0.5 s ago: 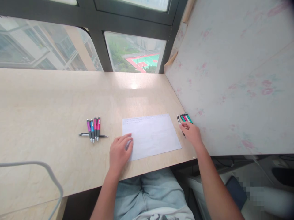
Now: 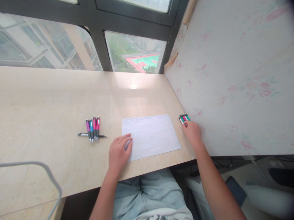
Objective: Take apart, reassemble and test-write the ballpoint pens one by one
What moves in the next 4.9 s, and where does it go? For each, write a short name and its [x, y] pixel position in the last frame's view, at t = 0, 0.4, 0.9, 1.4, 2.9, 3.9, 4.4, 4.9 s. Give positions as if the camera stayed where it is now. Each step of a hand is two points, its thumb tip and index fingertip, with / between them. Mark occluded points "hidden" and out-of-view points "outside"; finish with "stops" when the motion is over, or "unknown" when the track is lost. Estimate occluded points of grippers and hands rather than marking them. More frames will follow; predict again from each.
left hand: [131, 143]/[133, 140] [131, 143]/[133, 140] [131, 143]/[132, 140] [131, 143]/[132, 140] [131, 143]/[133, 141] [131, 143]/[133, 140] [117, 144]/[120, 140] [91, 138]/[90, 135]
right hand: [184, 125]/[183, 125] [183, 124]/[183, 124] [184, 124]/[183, 124] [183, 124]/[183, 123] [184, 123]/[185, 121] [184, 123]/[184, 123] [155, 140]/[152, 141] [150, 145]/[149, 146]

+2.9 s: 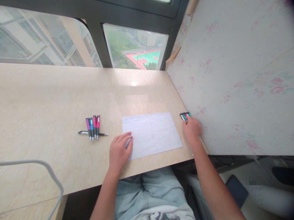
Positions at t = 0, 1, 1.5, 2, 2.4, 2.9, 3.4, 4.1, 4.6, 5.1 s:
pink pen barrel: [95, 122] [95, 122] [95, 122] [95, 122] [94, 122] [117, 121] [129, 136] [134, 134] [156, 135] [156, 131]
left hand: [132, 141]/[133, 139] [132, 141]/[133, 138] [118, 142]/[121, 138] [90, 137]/[89, 133] [101, 126]/[98, 128] [119, 127]/[119, 128] [134, 139]/[137, 137] [137, 141]/[137, 140] [151, 149]/[153, 151] [156, 154]/[154, 143]
right hand: [185, 121]/[186, 119] [185, 121]/[186, 120] [156, 138]/[153, 139] [151, 143]/[150, 144] [153, 142]/[151, 143] [153, 142]/[152, 142] [153, 142]/[148, 141] [144, 147]/[143, 152] [155, 128]/[157, 122] [156, 124]/[158, 120]

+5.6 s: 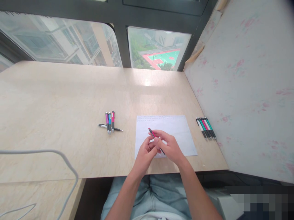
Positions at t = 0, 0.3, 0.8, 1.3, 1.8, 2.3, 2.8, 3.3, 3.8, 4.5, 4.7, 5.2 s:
pink pen barrel: [153, 134] [142, 138] [159, 145] [163, 146] [162, 145] [153, 144] [148, 144] stops
left hand: [161, 145]/[159, 138] [150, 140]/[148, 138] [153, 149]/[155, 145] [152, 144]/[155, 144] [152, 143]/[154, 143] [150, 143]/[154, 142] [146, 141]/[150, 142] [147, 142]/[150, 143] [145, 141]/[149, 142] stops
right hand: [156, 139]/[152, 132] [164, 140]/[159, 136] [168, 139]/[163, 143] [173, 143]/[167, 145] [171, 142]/[166, 142] [168, 142]/[164, 143] [162, 150]/[162, 145] [165, 148]/[164, 143] [165, 149]/[166, 138] [168, 145]/[165, 154] [163, 150]/[163, 145] [168, 145]/[167, 145]

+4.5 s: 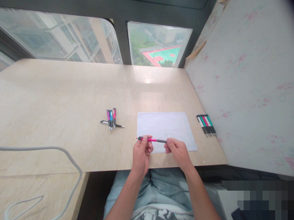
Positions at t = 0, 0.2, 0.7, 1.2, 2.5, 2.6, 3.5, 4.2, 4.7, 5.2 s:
pink pen barrel: [147, 139] [145, 138] [147, 138] [146, 139] [142, 137] [142, 138] [145, 138] [147, 138] [141, 136] [143, 134]
black pen grip section: hidden hidden hidden [162, 140] [171, 128] [172, 124] stops
thin ink refill: hidden hidden hidden hidden [154, 135] [155, 136] [159, 137] [161, 141] [156, 136] [157, 136]
small metal spring: hidden hidden hidden hidden hidden hidden hidden [164, 141] [168, 126] [165, 126]
left hand: [146, 136]/[150, 137] [144, 136]/[149, 137] [145, 137]/[150, 136] [145, 139]/[148, 138] [142, 137]/[144, 136] [143, 138]/[144, 136] [146, 140]/[147, 138] [151, 139]/[155, 138] [147, 137]/[150, 135] [148, 136]/[152, 135]
right hand: [168, 140]/[165, 149] [164, 144]/[163, 141] [168, 140]/[167, 140] [168, 138]/[166, 141] [174, 130]/[175, 130] [175, 127]/[175, 127] [171, 130]/[168, 130] [166, 143]/[162, 143] [171, 127]/[168, 127] [162, 135]/[159, 133]

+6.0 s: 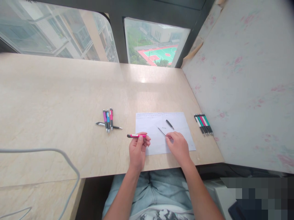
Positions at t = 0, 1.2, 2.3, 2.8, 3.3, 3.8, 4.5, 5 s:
pink pen barrel: [137, 136] [149, 140] [138, 136] [136, 136] [137, 135] [160, 141] [154, 141] [151, 141]
thin ink refill: [163, 133] [166, 128] stops
left hand: [142, 136]/[146, 134] [155, 142]/[155, 138] [142, 136]/[147, 137] [141, 137]/[145, 139] [141, 137]/[146, 139] [160, 144]/[162, 143] [160, 145]/[157, 137] [154, 143]/[145, 132]
right hand: [168, 138]/[166, 138] [160, 140]/[157, 136] [167, 134]/[165, 132] [164, 125]/[162, 126] [164, 129]/[162, 126] [160, 140]/[156, 138] [162, 145]/[158, 145] [155, 149]/[153, 150]

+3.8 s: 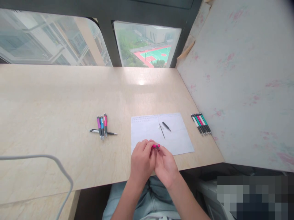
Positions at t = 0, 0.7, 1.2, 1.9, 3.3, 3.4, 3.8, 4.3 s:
pink pen barrel: [155, 146] [148, 147] [146, 147] [155, 128] [152, 133] stops
left hand: [156, 149]/[157, 148] [156, 150]/[152, 141] [149, 149]/[140, 137] [144, 149]/[142, 140] [152, 159]/[150, 164] [152, 158]/[150, 163] [151, 158]/[150, 164] [142, 141]/[147, 144]
right hand: [155, 144]/[152, 143] [157, 151]/[154, 150] [150, 156]/[149, 156] [158, 138]/[156, 138] [175, 143]/[176, 151] [171, 144]/[173, 151] [173, 144]/[172, 150] [152, 138]/[154, 137]

